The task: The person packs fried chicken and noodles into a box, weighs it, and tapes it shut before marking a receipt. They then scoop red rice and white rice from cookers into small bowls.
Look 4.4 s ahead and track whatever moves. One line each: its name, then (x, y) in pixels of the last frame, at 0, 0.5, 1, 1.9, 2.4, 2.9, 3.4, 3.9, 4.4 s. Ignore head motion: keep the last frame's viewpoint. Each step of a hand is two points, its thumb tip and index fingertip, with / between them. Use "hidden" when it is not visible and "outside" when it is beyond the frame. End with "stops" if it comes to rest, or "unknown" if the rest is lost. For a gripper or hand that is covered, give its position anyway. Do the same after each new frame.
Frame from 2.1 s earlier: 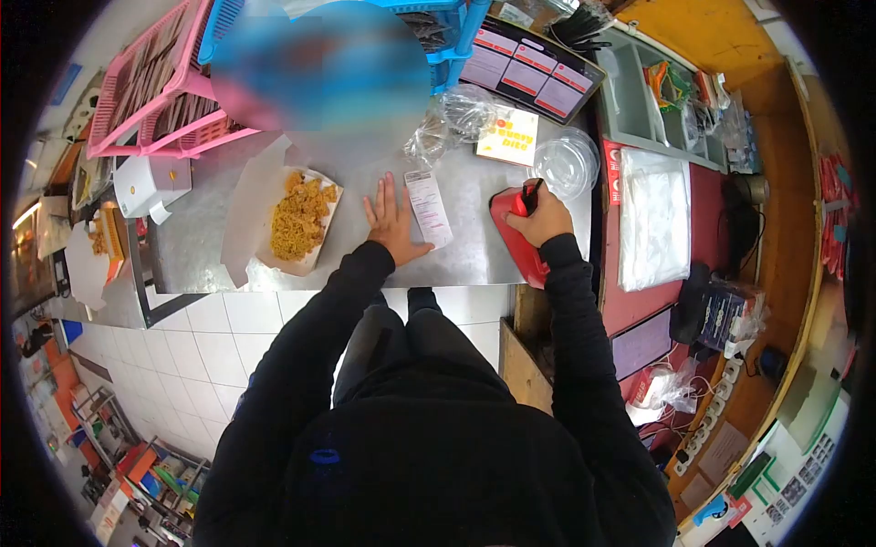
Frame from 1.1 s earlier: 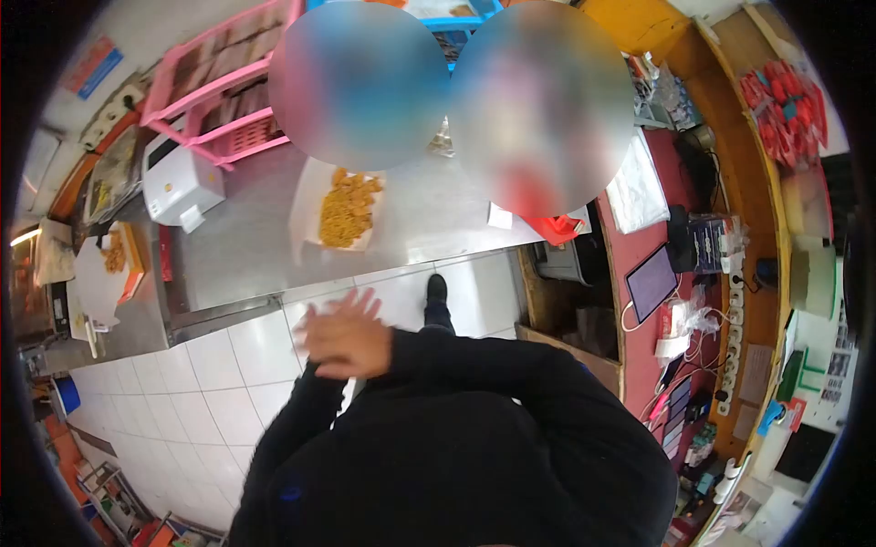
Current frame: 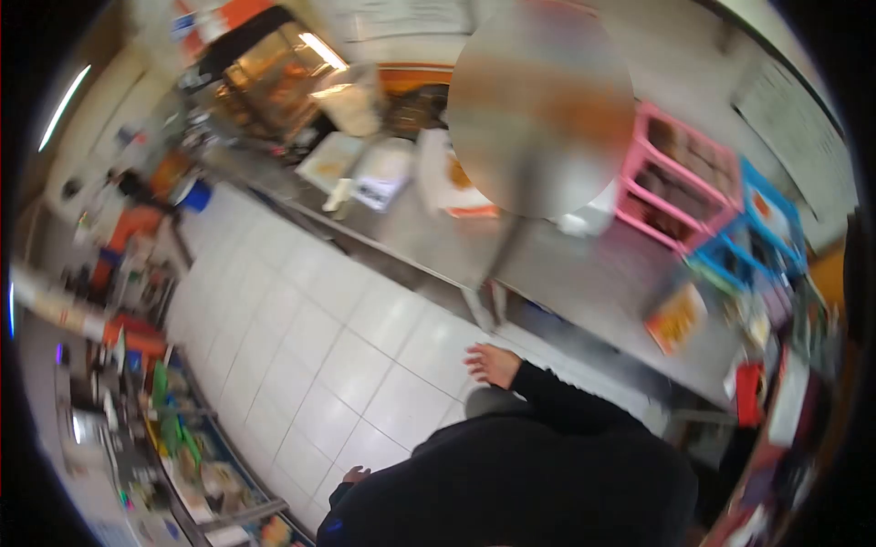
left hand: (373, 472)/(364, 463) (383, 427)/(381, 434) (273, 348)/(272, 356) (177, 64)/(174, 55) (184, 63)/(188, 50) (184, 62)/(188, 51) (185, 62)/(190, 50) (186, 58)/(191, 51) (183, 64)/(183, 59)
right hand: (477, 345)/(466, 353) (323, 297)/(320, 307) (280, 228)/(278, 237) (243, 139)/(243, 146) (228, 136)/(231, 139) (219, 139)/(221, 141) (218, 142)/(221, 144) (224, 147)/(225, 147) (199, 127)/(203, 126)

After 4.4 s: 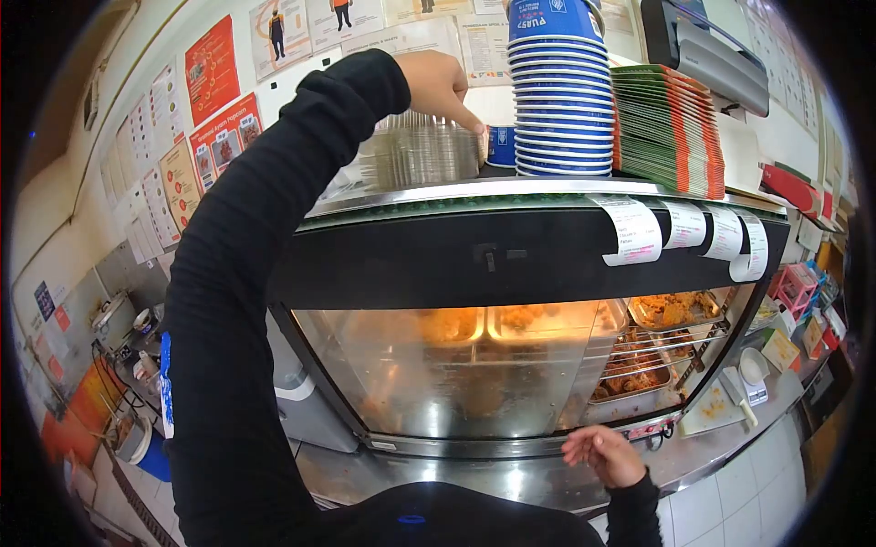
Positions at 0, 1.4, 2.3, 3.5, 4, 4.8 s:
clear plastic clamshell container: (431, 126) hidden hidden (180, 336) (181, 352) (202, 368)
gray cooler lid: (285, 356) (285, 356) (285, 356) (175, 293) (168, 293) (201, 276)
left hand: (481, 130)/(443, 113) (409, 48)/(402, 46) unknown
right hand: (596, 438)/(571, 437) (407, 152)/(431, 120) unknown

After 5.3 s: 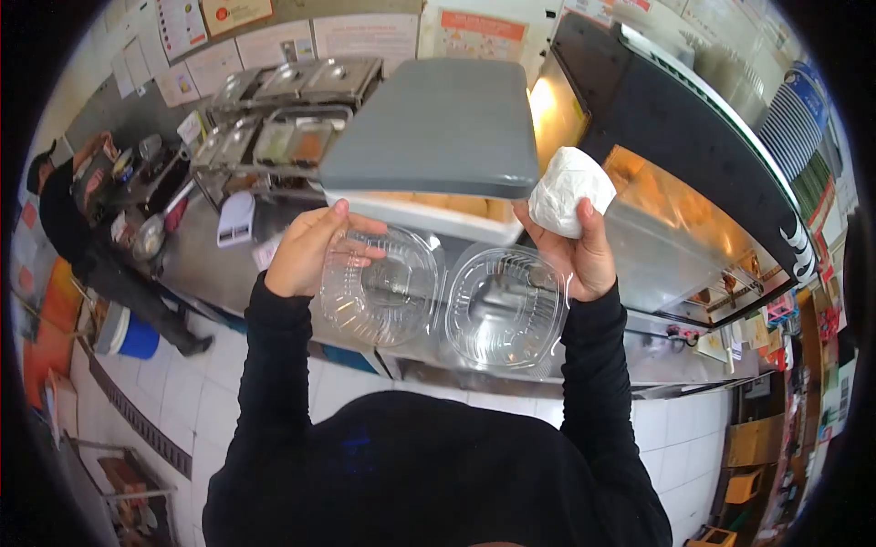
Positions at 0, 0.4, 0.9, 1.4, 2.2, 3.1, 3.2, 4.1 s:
clear plastic clamshell container: (441, 297) (643, 374) (727, 399) (764, 435) (790, 369) (798, 345) (798, 346) (806, 340)
gray cooler lid: (435, 126) (563, 206) hidden hidden hidden hidden hidden hidden
paper-wrapped rice portion: (569, 191) (720, 416) (739, 399) (761, 426) (790, 368) (798, 344) (798, 345) (806, 340)
left hand: (342, 197)/(371, 224) (621, 339)/(628, 349) (726, 400)/(724, 389) (766, 418)/(762, 416) (789, 360)/(789, 363) (799, 347)/(798, 345) (799, 348)/(798, 346) (806, 347)/(805, 344)
right hand: (594, 202)/(566, 170) (709, 436)/(730, 385) (733, 407)/(746, 394) (769, 460)/(764, 447) (790, 377)/(788, 378) (788, 358)/(787, 358) (786, 358)/(785, 358) (802, 348)/(801, 350)

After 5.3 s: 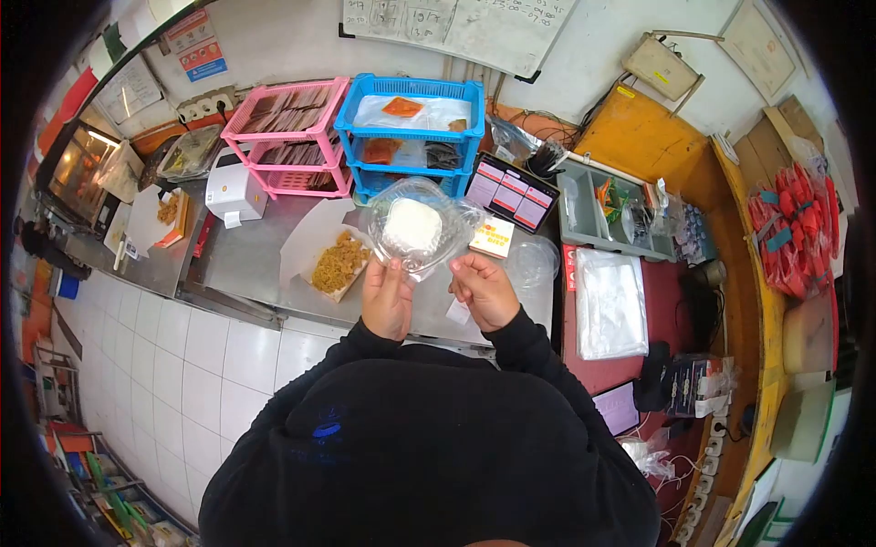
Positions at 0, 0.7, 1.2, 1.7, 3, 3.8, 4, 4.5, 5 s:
printed paper box of noodles and chicken: (334, 263) (334, 263) (334, 263) (334, 263) (334, 263) (328, 280) (330, 276) (327, 289) (334, 291)
clear plastic clamshell container: (415, 227) (428, 232) (448, 249) (456, 298) (504, 233) stops
paper-wrapped rice portion: (412, 226) (425, 231) (447, 251) (457, 298) (504, 232) stops
left hand: (394, 261)/(399, 245) (397, 260)/(407, 255) (409, 266)/(429, 259) (428, 293)/(437, 288) (297, 306)/(302, 317) (300, 243)/(303, 233) (305, 234)/(309, 228) (298, 278)/(309, 259) (300, 300)/(310, 271)
right hand: (456, 266)/(452, 269) (449, 271)/(444, 269) (455, 285)/(463, 267) (486, 278)/(475, 267) (395, 257)/(398, 250) (352, 241)/(358, 248) (357, 234)/(359, 234) (346, 289)/(352, 263) (334, 307)/(332, 280)

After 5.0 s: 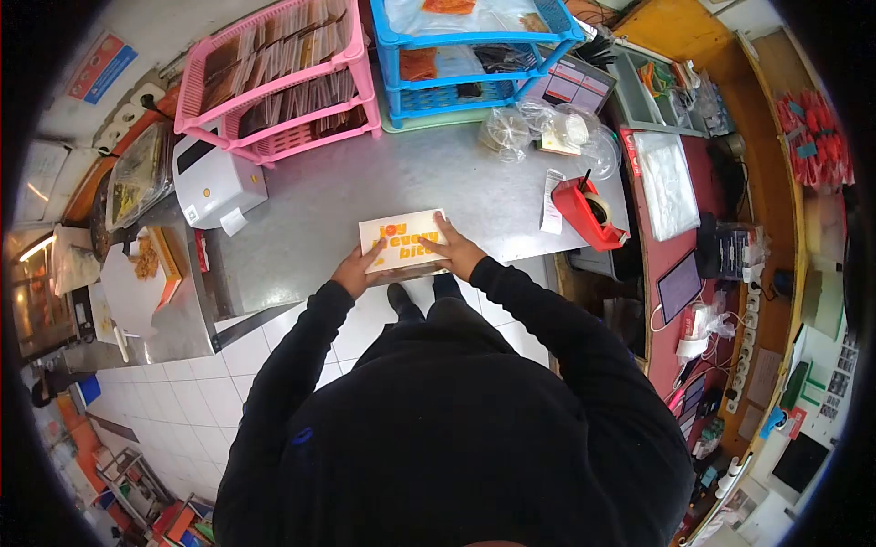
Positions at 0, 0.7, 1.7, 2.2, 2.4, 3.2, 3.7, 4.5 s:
white paper receipt: (552, 201) (552, 201) (553, 208) (554, 211) (538, 198) (588, 129) stops
printed paper box of noodles and chicken: (404, 243) (439, 222) (503, 197) (491, 204) stops
left hand: (386, 279)/(381, 239) (447, 252)/(457, 225) (523, 222)/(521, 191) (508, 229)/(504, 203) (535, 199)/(527, 180) (590, 135)/(589, 111) stops
right hand: (433, 269)/(418, 240) (618, 223)/(619, 221) (523, 209)/(529, 220) (548, 220)/(551, 211) (547, 239)/(548, 218) (625, 227)/(626, 228) (630, 163)/(632, 166) (606, 127)/(611, 134)

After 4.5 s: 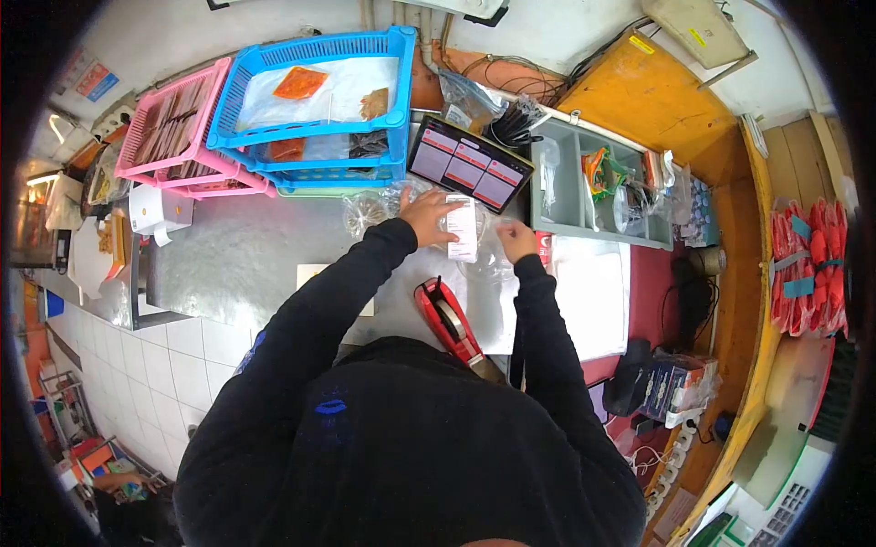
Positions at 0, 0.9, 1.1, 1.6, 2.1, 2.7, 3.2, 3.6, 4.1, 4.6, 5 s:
orange paper box of fried chicken: (107, 242) (107, 242) (107, 242) (100, 249) (92, 255) (84, 261) (83, 263) (99, 253) (79, 263) (47, 268) (47, 268)
left hand: (455, 241)/(462, 204) (169, 432)/(161, 426) (154, 438)/(148, 433) (116, 405)/(115, 401) (107, 363)/(109, 360) (77, 332)/(80, 328) (84, 321)/(86, 318) (92, 315)/(95, 312) (85, 308)/(88, 306) (63, 306)/(65, 301) (55, 307)/(57, 303)
right hand: (493, 227)/(504, 235) (158, 399)/(163, 398) (136, 380)/(140, 379) (100, 287)/(96, 281) (96, 283)/(94, 279) (107, 282)/(107, 270) (97, 232)/(100, 223) (114, 215)/(118, 213) (108, 231)/(111, 221) (98, 211)/(102, 207) (42, 208)/(46, 202)

